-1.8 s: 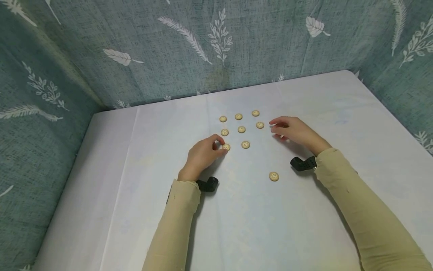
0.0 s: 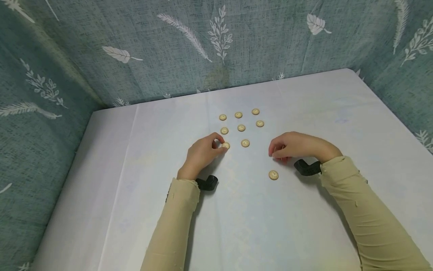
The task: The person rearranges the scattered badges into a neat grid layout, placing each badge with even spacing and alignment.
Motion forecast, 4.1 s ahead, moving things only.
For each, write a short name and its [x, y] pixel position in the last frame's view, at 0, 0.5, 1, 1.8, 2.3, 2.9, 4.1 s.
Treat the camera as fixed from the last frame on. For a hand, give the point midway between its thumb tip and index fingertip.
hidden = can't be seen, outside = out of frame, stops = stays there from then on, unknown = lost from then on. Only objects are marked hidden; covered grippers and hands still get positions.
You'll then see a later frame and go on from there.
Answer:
round cream badge: [273, 175] [273, 175] [273, 174] [271, 174] [271, 173] [264, 171] [257, 162]
right hand: [266, 156] [262, 168] [261, 171] [263, 171] [266, 172] [259, 170] [251, 161]

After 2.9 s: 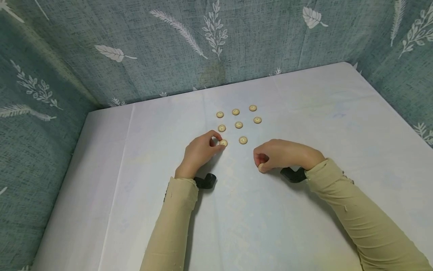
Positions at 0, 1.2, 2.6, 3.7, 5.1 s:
round cream badge: [262, 168] [254, 159] [263, 145] [265, 136] [264, 136]
right hand: [257, 167] [248, 159] [256, 144] [258, 134] [258, 127]

